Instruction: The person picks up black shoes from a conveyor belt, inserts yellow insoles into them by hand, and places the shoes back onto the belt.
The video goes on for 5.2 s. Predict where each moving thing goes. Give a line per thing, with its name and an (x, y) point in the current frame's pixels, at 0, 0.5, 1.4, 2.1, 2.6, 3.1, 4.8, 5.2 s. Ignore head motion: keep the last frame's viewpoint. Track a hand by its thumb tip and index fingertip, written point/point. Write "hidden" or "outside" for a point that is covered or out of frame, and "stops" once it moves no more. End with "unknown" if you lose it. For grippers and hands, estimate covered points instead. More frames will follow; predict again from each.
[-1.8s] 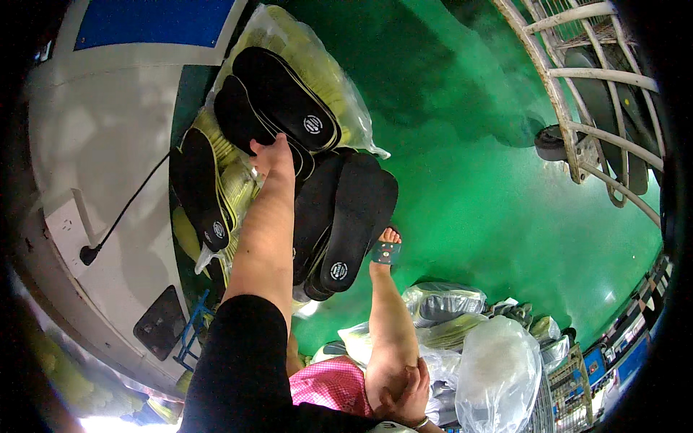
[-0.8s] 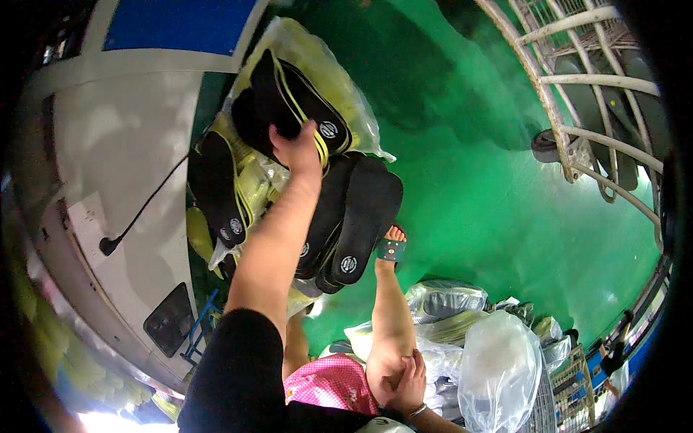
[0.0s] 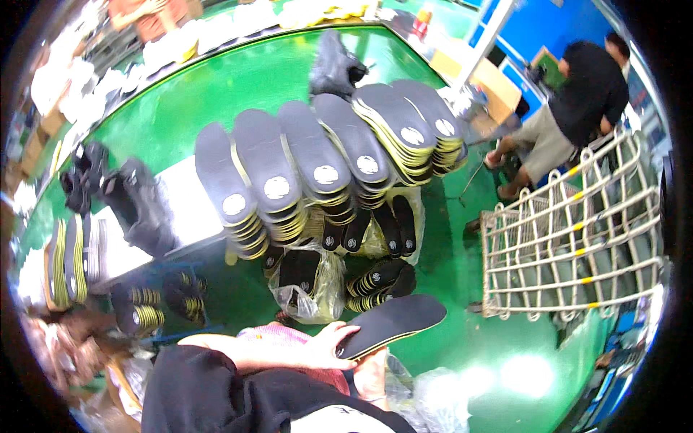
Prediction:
black insole with yellow underside: (392, 324) (318, 294) (139, 208) (138, 210) (126, 207) (109, 203) (140, 222) (141, 239)
black insole with yellow underside: (394, 332) (321, 304) (204, 181) (145, 158) stops
black lace-up shoe: (139, 206) (139, 206) (139, 206) (139, 206) (139, 206) (139, 206) (122, 198) (128, 196)
left hand: (354, 365)/(355, 325) (283, 368)/(258, 305) (128, 254)/(141, 227) (127, 256)/(142, 229) (137, 262)/(147, 233) unknown
right hand: (373, 348)/(378, 332) (320, 354)/(316, 319) (212, 215)/(229, 186) (113, 203)/(119, 177) (114, 190)/(119, 167) (118, 191)/(123, 165) (132, 244)/(144, 237) (138, 256)/(144, 250)

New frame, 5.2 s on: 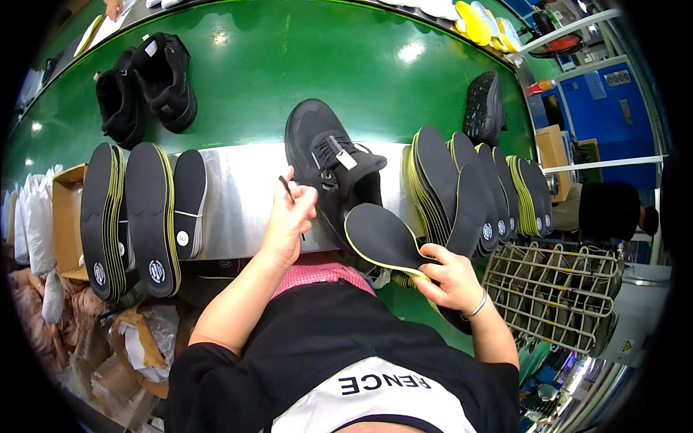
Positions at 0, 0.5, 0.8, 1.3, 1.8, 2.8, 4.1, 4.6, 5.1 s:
black insole with yellow underside: (403, 255) (405, 230) (397, 222) (343, 163) (349, 190) (354, 205) (338, 204) (316, 200) (302, 195)
black lace-up shoe: (330, 168) (333, 169) (329, 170) (297, 167) (297, 179) (304, 180) stops
left hand: (309, 189)/(292, 170) (347, 187)/(323, 157) (330, 162)/(317, 148) (307, 153)/(299, 158) (295, 159)/(290, 164) (297, 160)/(297, 163) (296, 164)/(293, 162) (285, 166)/(286, 165) (253, 155)/(254, 151)
right hand: (419, 281)/(427, 275) (430, 249)/(442, 243) (428, 233)/(440, 228) (344, 195)/(343, 179) (365, 206)/(374, 201) (368, 210)/(369, 205) (367, 234)/(367, 227) (351, 237)/(346, 228) (482, 126)/(480, 130)

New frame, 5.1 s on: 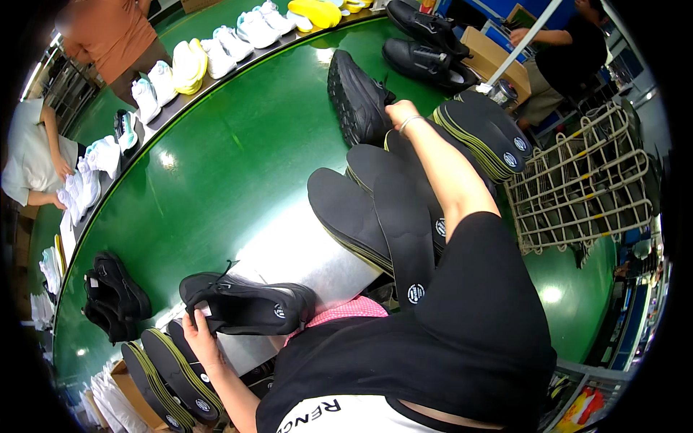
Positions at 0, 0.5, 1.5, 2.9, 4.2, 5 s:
black insole with yellow underside: (251, 312) (237, 329) (229, 319) stops
black insole with yellow underside: (405, 233) (405, 233) (405, 233) (380, 289) (365, 297) (359, 302)
black lace-up shoe: (245, 304) (227, 317) (223, 304) stops
black lace-up shoe: (360, 100) (341, 91) (297, 280) (278, 269) stops
left hand: (197, 312)/(198, 305) (184, 327)/(183, 323) (326, 323)/(329, 316) (339, 296)/(354, 280) (306, 298)/(329, 293) (336, 304)/(351, 299)
right hand: (380, 109)/(385, 112) (348, 96)/(357, 92) (420, 270)/(434, 255) (404, 305)/(398, 291) (390, 311)/(385, 295) (373, 336)/(390, 299)

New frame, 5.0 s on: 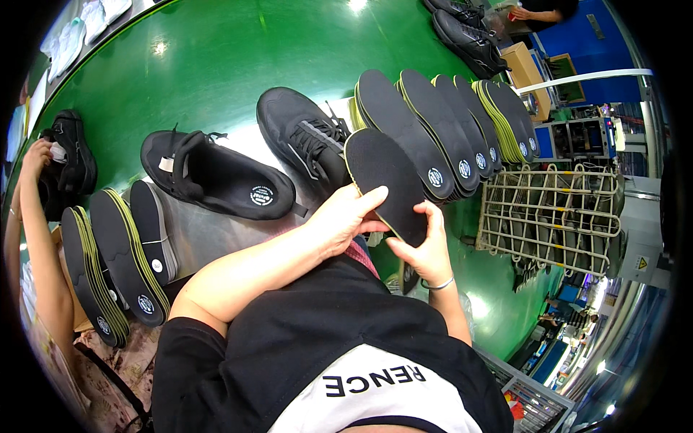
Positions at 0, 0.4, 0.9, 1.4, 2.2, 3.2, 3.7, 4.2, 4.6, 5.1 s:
black insole with yellow underside: (393, 200) (388, 207) (417, 216) (388, 214) (378, 195) (351, 169) (350, 166) hidden hidden hidden
black lace-up shoe: (305, 141) (305, 141) (310, 148) (313, 151) (319, 152) (313, 152) (314, 154) (321, 145) (326, 140) (319, 148)
left hand: (387, 188)/(393, 191) (405, 193)/(400, 181) (362, 177)/(360, 149) (327, 122)/(324, 125) (328, 127)/(331, 123) (324, 127)/(329, 124) (323, 128)/(327, 126) (327, 129)/(327, 131) (325, 126)/(324, 123) (326, 124)/(321, 118)
right hand: (392, 243)/(418, 210) (397, 239)/(395, 235) (425, 226)/(415, 226) (365, 201)/(375, 201) (391, 222)/(404, 220) (342, 189)/(349, 185) (351, 187)/(348, 182) (321, 154)/(322, 147) (320, 144)/(320, 136) (374, 220)/(366, 190)

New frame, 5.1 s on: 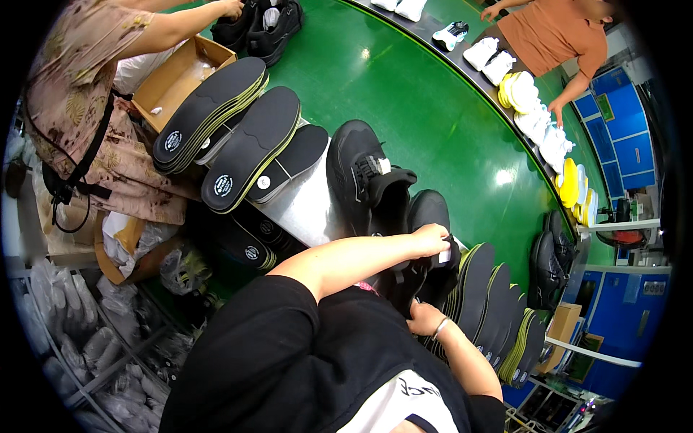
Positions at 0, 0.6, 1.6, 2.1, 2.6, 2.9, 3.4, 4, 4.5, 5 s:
black insole with yellow underside: (390, 211) (385, 225) hidden hidden hidden hidden hidden hidden hidden hidden
black lace-up shoe: (368, 186) (369, 198) (338, 56) (330, 43) stops
black lace-up shoe: (428, 254) (430, 238) (387, 75) (352, 70) stops
black lace-up shoe with grey stripe: (545, 268) (545, 268) (545, 268) (545, 268) (545, 268) (545, 268) (541, 263) (537, 243) (528, 232) (519, 228)
left hand: (448, 247)/(446, 241) (375, 275)/(375, 269) (315, 238)/(312, 226) (331, 241)/(331, 229) (448, 188)/(458, 184) (565, 307)/(577, 288) (595, 320)/(598, 309) (346, 245)/(353, 210) (357, 258)/(355, 212) (368, 272)/(347, 223)
right hand: (402, 325)/(415, 305) (406, 262)/(407, 261) (363, 65)/(376, 69) (408, 189)/(409, 186) (469, 288)/(467, 277) (536, 311)/(535, 303) (538, 280)/(539, 282) (542, 248)/(549, 253) (543, 247)/(554, 250) (539, 247)/(542, 246)

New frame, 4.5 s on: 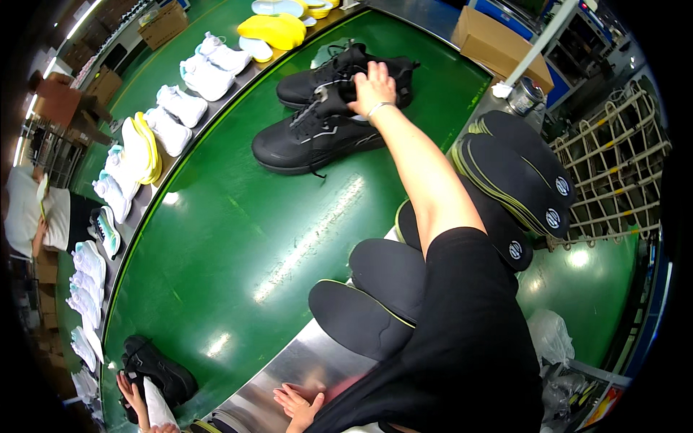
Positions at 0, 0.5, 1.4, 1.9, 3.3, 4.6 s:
black lace-up shoe with grey stripe: (323, 135) (318, 145) (232, 402) (263, 399) (258, 410) (261, 406)
black lace-up shoe with grey stripe: (341, 78) (326, 86) (259, 384) (295, 385) (299, 373) (299, 373)
left hand: (323, 396)/(282, 387) (336, 394)/(292, 391) (276, 415)/(242, 410) (298, 424)/(261, 415) outside (241, 406)/(229, 388)
right hand: (351, 104)/(359, 78) (353, 106)/(353, 97) (277, 406)/(281, 394) (323, 411)/(323, 396) (273, 405)/(245, 398) (241, 396)/(247, 387)

